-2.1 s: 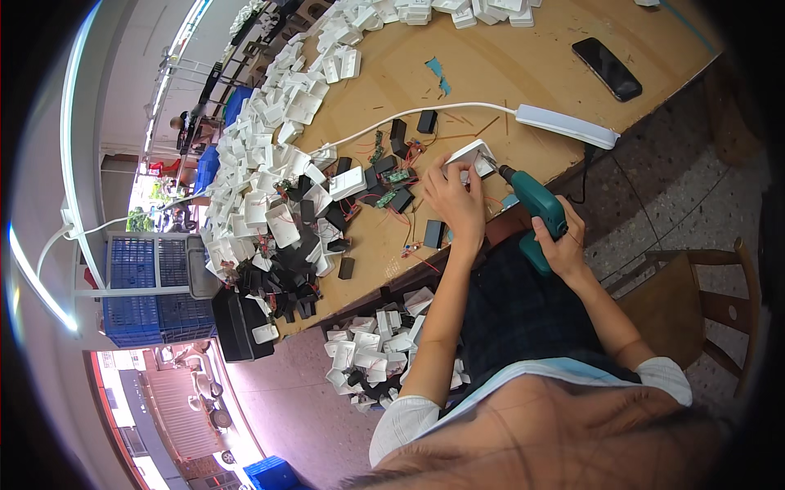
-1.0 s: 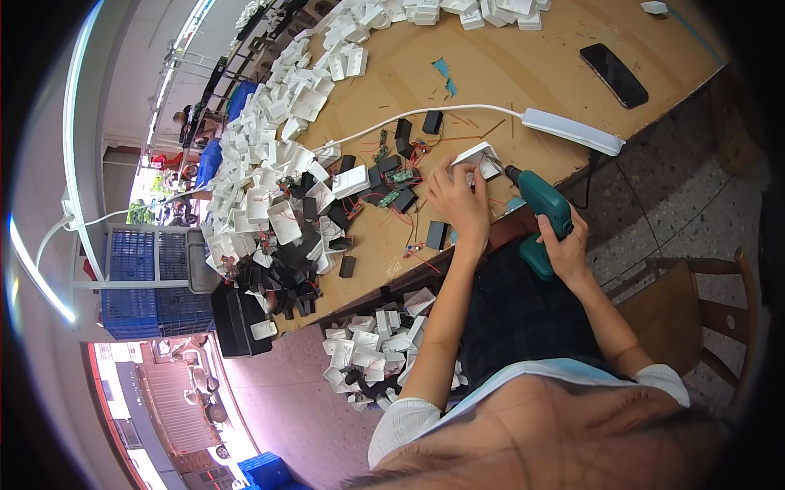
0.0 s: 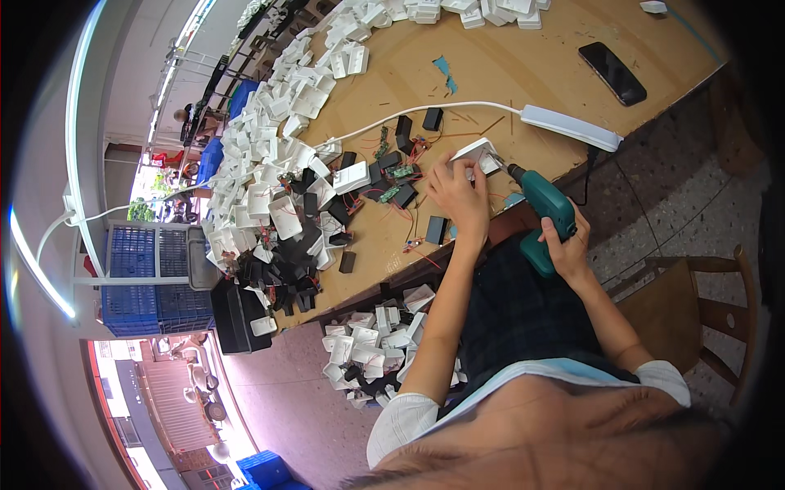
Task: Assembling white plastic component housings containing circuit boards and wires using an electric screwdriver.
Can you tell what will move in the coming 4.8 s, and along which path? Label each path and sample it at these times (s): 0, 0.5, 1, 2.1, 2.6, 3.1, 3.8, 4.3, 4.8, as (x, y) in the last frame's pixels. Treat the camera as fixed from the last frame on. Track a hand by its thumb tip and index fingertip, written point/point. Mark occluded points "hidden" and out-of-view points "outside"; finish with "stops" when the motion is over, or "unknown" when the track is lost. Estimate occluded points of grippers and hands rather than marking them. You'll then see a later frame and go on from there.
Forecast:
green electric gun-shaped tool: (547, 206) (585, 221) (580, 219) (540, 198) (540, 196) (535, 200) (534, 202) (578, 217) (607, 224)
left hand: (474, 166)/(468, 164) (476, 172)/(469, 163) (494, 189)/(492, 183) (479, 165)/(477, 159) (479, 163)/(477, 158) (479, 164)/(476, 159) (480, 163)/(475, 158) (480, 161)/(476, 158) (487, 168)/(469, 146)
right hand: (543, 216)/(545, 204) (578, 236)/(577, 223) (575, 234)/(573, 222) (537, 207)/(545, 206) (535, 207)/(544, 210) (530, 213)/(541, 209) (530, 213)/(539, 208) (572, 231)/(571, 219) (601, 240)/(596, 224)

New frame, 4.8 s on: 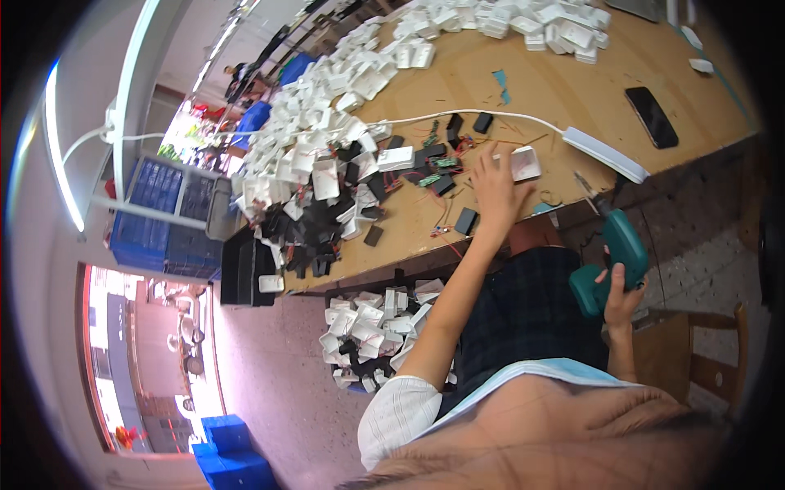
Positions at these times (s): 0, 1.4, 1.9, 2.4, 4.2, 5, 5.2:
green electric gun-shaped tool: (623, 249) (659, 230) (683, 232) (664, 240) (655, 252) (579, 218) (587, 222)
white plastic housing: (422, 55) (422, 55) (424, 54) (512, 158) (510, 152) (514, 158) (514, 158)
left hand: (525, 177)/(513, 152) (401, 78)/(391, 68) (429, 74)/(428, 68) (505, 193)/(512, 169) (514, 162)/(511, 161) (515, 180)/(511, 179) (516, 184)/(512, 182)
right hand: (616, 262)/(613, 248) (660, 247)/(651, 215) (685, 250)/(669, 219) (670, 258)/(650, 225) (654, 275)/(644, 236) (572, 230)/(575, 220) (579, 232)/(580, 225)

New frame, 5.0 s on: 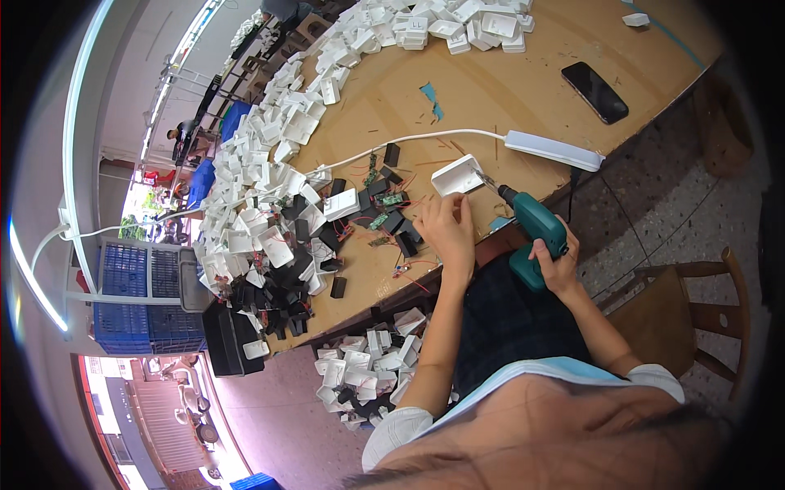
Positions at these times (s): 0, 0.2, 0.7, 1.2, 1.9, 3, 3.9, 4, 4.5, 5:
green electric gun-shaped tool: (538, 223) (548, 224) (531, 219) (524, 214) (523, 212) (523, 212) (580, 242) (578, 242) (566, 235) (529, 222)
left hand: (464, 199)/(460, 199) (466, 204)/(462, 203) (465, 178)/(459, 176) (466, 176)/(460, 176) (468, 175)/(461, 175) (468, 174)/(462, 175) (465, 215)/(468, 204) (469, 221)/(474, 211) (470, 198)/(467, 193) (489, 229)/(490, 224)
right hand: (534, 237)/(535, 225) (541, 239)/(541, 229) (527, 231)/(531, 220) (519, 227)/(522, 217) (518, 224)/(522, 220) (519, 225)/(525, 214) (572, 258)/(571, 244) (570, 257)/(569, 243) (559, 250)/(558, 235) (507, 233)/(521, 217)

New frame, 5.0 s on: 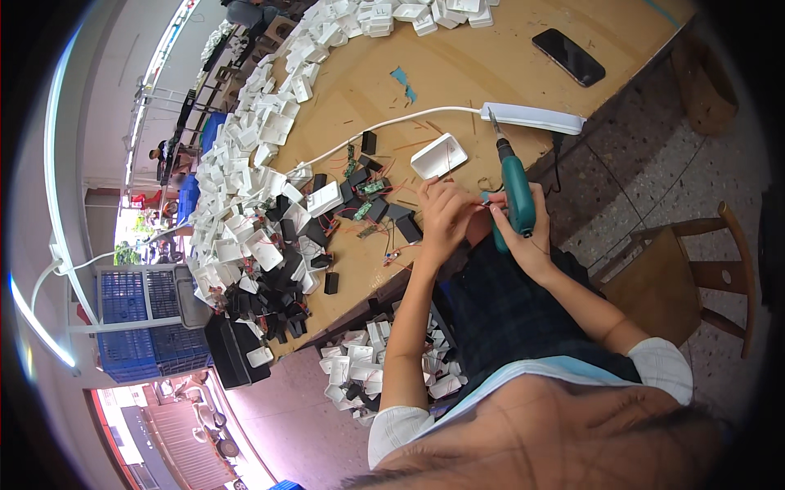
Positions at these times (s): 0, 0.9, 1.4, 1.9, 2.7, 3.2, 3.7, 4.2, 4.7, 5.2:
green electric gun-shaped tool: (516, 194) (542, 207) (518, 190) (512, 182) (513, 180) (513, 181) (511, 182) (516, 184) (573, 199) (594, 196)
white plastic housing: (439, 158) (443, 154) (443, 153) (443, 152) (444, 152) (444, 153) (442, 153) (444, 152) (445, 152) (425, 142)
left hand: (476, 206)/(476, 200) (448, 160)/(440, 159) (447, 158)/(441, 158) (447, 157)/(440, 155) (448, 158)/(442, 154) (448, 157)/(442, 155) (447, 156)/(442, 155) (447, 156)/(443, 155) (448, 157)/(442, 154) (432, 158)/(398, 139)
right hand: (494, 208)/(507, 190) (531, 227)/(536, 203) (515, 204)/(516, 192) (509, 193)/(511, 187) (509, 189)/(511, 201) (509, 190)/(511, 201) (508, 193)/(507, 192) (512, 196)/(511, 190) (569, 219)/(557, 202) (599, 218)/(583, 193)

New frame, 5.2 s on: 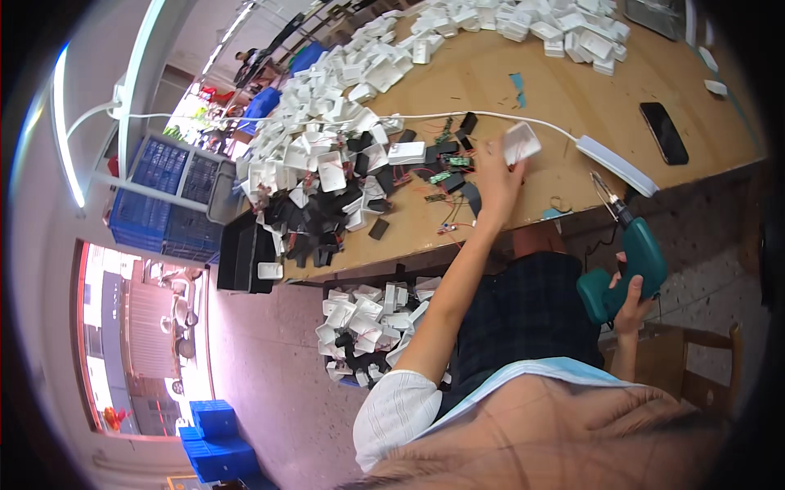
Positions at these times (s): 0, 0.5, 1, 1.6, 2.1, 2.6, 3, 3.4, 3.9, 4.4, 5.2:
green electric gun-shaped tool: (640, 255) (644, 244) (678, 239) (683, 245) (669, 246) (666, 250) (671, 260) (659, 255) (600, 230) (575, 207) (572, 203)
white plastic housing: (520, 143) (259, 138) hidden hidden hidden hidden hidden hidden hidden hidden hidden
white plastic housing: hidden hidden hidden (533, 82) (516, 161) stops
left hand: (519, 161)/(499, 130) (278, 123)/(252, 141) (567, 57)/(567, 47) (521, 94)/(515, 88) (484, 152)/(475, 150) (423, 127)/(416, 126) (427, 126)/(417, 124) (375, 110)/(380, 111) (516, 170)/(512, 167) stops
right hand: (638, 275)/(632, 249) (642, 264)/(635, 237) (678, 255)/(665, 234) (682, 262)/(667, 239) (667, 266)/(653, 240) (664, 272)/(648, 245) (670, 282)/(653, 252) (658, 275)/(644, 246) (594, 241)/(588, 226) (570, 217)/(571, 212) (566, 214)/(568, 207)

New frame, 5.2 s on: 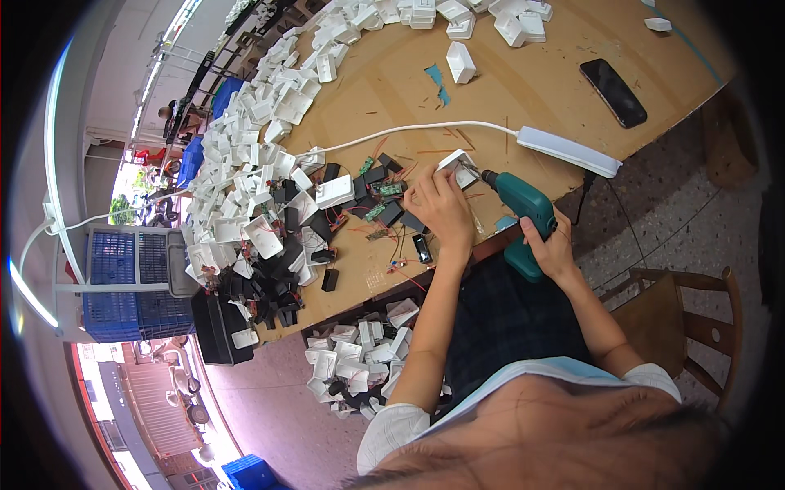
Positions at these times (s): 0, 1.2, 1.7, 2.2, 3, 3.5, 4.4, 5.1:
green electric gun-shaped tool: (525, 203) (525, 203) (548, 213) (577, 228) (528, 204) (525, 202) (522, 202) (519, 208)
left hand: (452, 175)/(445, 173) (452, 174)/(447, 171) (452, 174)/(446, 171) (475, 198)/(470, 195) (455, 178)/(451, 177) stops
right hand: (521, 218)/(522, 207) (520, 218)/(522, 208) (545, 230)/(538, 216) (574, 243)/(565, 226) (526, 217)/(527, 209) (523, 214)/(523, 207) (520, 217)/(521, 210) (519, 223)/(522, 210)

